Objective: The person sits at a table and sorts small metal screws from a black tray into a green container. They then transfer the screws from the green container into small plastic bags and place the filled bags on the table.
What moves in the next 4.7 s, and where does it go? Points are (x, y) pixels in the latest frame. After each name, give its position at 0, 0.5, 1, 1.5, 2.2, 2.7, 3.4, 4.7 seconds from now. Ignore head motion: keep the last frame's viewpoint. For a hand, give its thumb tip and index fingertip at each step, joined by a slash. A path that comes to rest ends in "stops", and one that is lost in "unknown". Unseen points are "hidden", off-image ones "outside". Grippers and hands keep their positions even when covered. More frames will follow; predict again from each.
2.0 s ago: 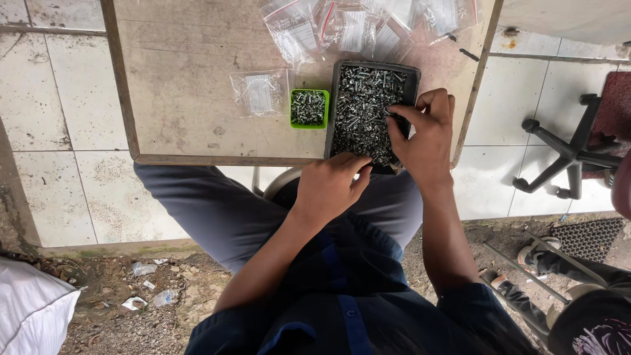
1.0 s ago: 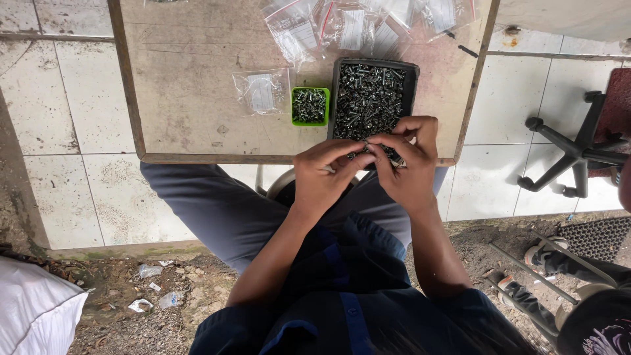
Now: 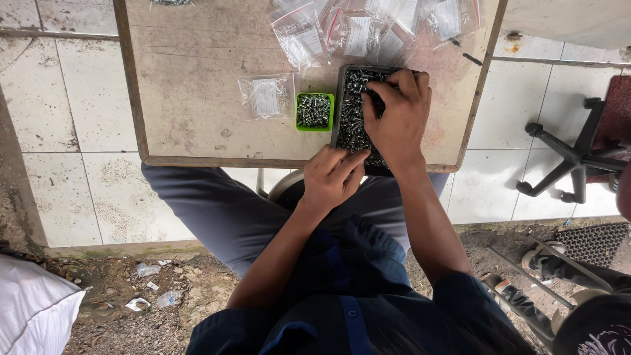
left hand: (359, 157)/(370, 151) (355, 155)/(370, 153) (348, 170)/(361, 160) (347, 173)/(361, 159) (348, 168)/(359, 162) (346, 164)/(358, 162) stops
right hand: (367, 93)/(370, 88) (372, 101)/(370, 99) (371, 121)/(369, 110) (354, 109)/(354, 108) (355, 112)/(351, 111) (372, 106)/(367, 98) (351, 108)/(349, 106) (389, 116)/(389, 116)

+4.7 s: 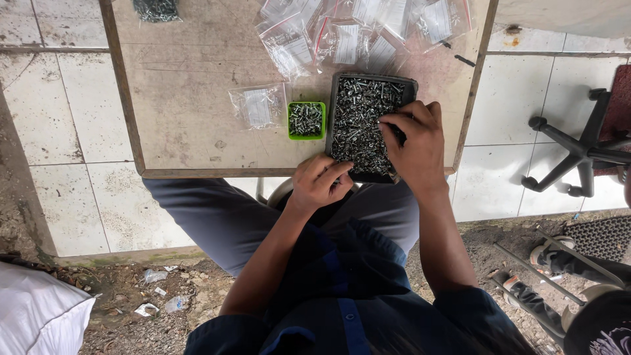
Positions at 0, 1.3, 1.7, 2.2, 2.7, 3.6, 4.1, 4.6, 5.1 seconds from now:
left hand: (342, 168)/(352, 165) (341, 168)/(351, 167) (337, 171)/(350, 167) (330, 173)/(345, 161) (332, 171)/(345, 161) (336, 169)/(349, 161) (337, 171)/(350, 164) (334, 170)/(351, 166) (327, 173)/(333, 180)
right hand: (381, 121)/(381, 122) (382, 141)/(386, 139) (390, 125)/(388, 111) (366, 146)/(361, 134) (400, 158)/(377, 154) (386, 152)/(384, 152) (382, 159)/(382, 156) (386, 148)/(384, 143) (378, 136)/(375, 131)

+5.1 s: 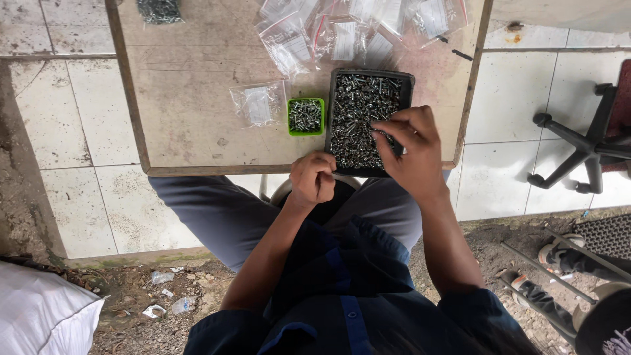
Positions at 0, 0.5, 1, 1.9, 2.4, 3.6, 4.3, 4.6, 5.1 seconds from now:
left hand: (327, 168)/(333, 174) (323, 166)/(327, 175) (322, 163)/(327, 172) (335, 161)/(348, 140) (336, 115)/(342, 109) (360, 106)/(361, 105) (349, 100)/(350, 100) (304, 120)/(310, 115) (373, 168)/(375, 168)
right hand: (375, 129)/(371, 123) (349, 159)/(347, 157) (342, 155)/(346, 156) (428, 110)/(424, 92) (421, 105)/(416, 90) (422, 104)/(413, 91) (424, 105)/(417, 92) (426, 102)/(422, 87) (373, 113)/(371, 106)

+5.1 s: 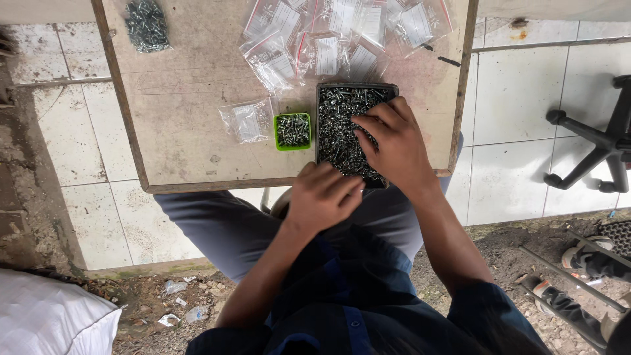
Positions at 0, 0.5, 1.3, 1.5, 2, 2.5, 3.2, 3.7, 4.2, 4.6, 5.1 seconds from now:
small green plastic container: (293, 131) (293, 131) (293, 131) (293, 131) (281, 138) (246, 168) (246, 168) (246, 168) (246, 168) (246, 168) hidden
clear zip bag with white label: (247, 121) (247, 121) (247, 121) (247, 121) (240, 126) (274, 158) (241, 151) (262, 115) (267, 115) (267, 119) (266, 132)
left hand: (359, 181)/(360, 181) (359, 184)/(360, 182) (326, 180)/(325, 182) (258, 149)/(229, 101) (230, 133)/(227, 122) (258, 155)/(261, 153) (221, 138)/(221, 142) (264, 135)/(250, 119) (261, 125)/(258, 127) (266, 135)/(261, 127) (264, 145)/(257, 132)
right hand: (357, 127)/(353, 120) (357, 120)/(355, 114) (350, 123)/(346, 124) (303, 137)/(294, 115) (291, 149)/(282, 111) (277, 158)/(276, 160) (254, 130)/(252, 129) (271, 113)/(270, 110) (276, 120)/(277, 111) (270, 136)/(270, 116) (272, 131)/(266, 116)

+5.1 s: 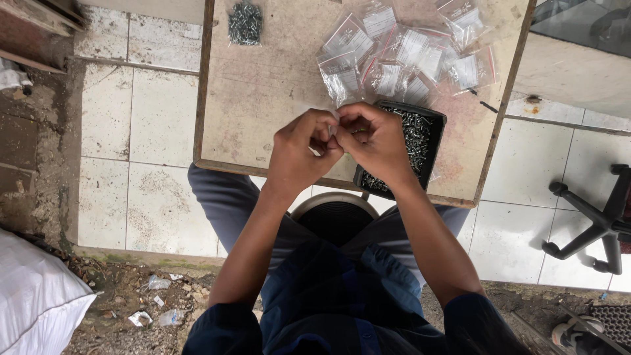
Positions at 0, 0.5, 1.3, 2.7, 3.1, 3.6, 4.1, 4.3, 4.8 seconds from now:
small green plastic container: hidden hidden (339, 134) (445, 129) (444, 129) (439, 129) (440, 125) (440, 124) (461, 81)
clear zip bag with white label: (334, 128) (338, 139) (304, 141) (413, 138) (412, 138) (412, 139) (414, 139) (412, 138) (394, 138)
left hand: (332, 138)/(333, 124) (339, 163)/(349, 107) (300, 152)/(304, 127) (432, 143)/(424, 113) (435, 142)/(424, 111) (431, 141)/(422, 112) (431, 138)/(424, 109) (432, 137)/(423, 109) (419, 144)/(403, 111)
right hand: (337, 130)/(336, 116) (327, 136)/(324, 131) (342, 151)/(343, 118) (455, 139)/(447, 106) (451, 134)/(444, 109) (452, 139)/(435, 119) (451, 136)/(433, 115) (451, 134)/(432, 116) (435, 104)/(488, 63)

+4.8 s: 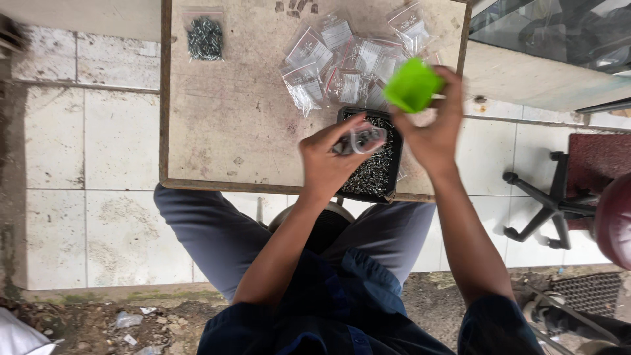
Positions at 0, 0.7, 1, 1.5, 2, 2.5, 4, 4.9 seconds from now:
small green plastic container: (413, 85) (309, 107) stops
clear zip bag with white label: (359, 141) (313, 160) (308, 157) (309, 154) (311, 154) (307, 154) (262, 50) (260, 48)
zip bag full of screws: (205, 35) (205, 35) (205, 35) (205, 35) (205, 35) (205, 35) (215, 67) (219, 48)
left hand: (383, 145)/(365, 116) (321, 152)/(311, 136) (309, 163)/(309, 146) (300, 158)/(297, 155) (301, 152)/(301, 153) (295, 143)/(292, 137) (226, 50)/(194, 27) (252, 60)/(238, 27)
right hand: (393, 108)/(435, 67) (317, 160)/(314, 153) (318, 152)/(313, 152) (325, 150)/(323, 150) (324, 152)/(323, 152) (314, 150)/(316, 154) (264, 71)/(254, 38) (266, 72)/(264, 35)

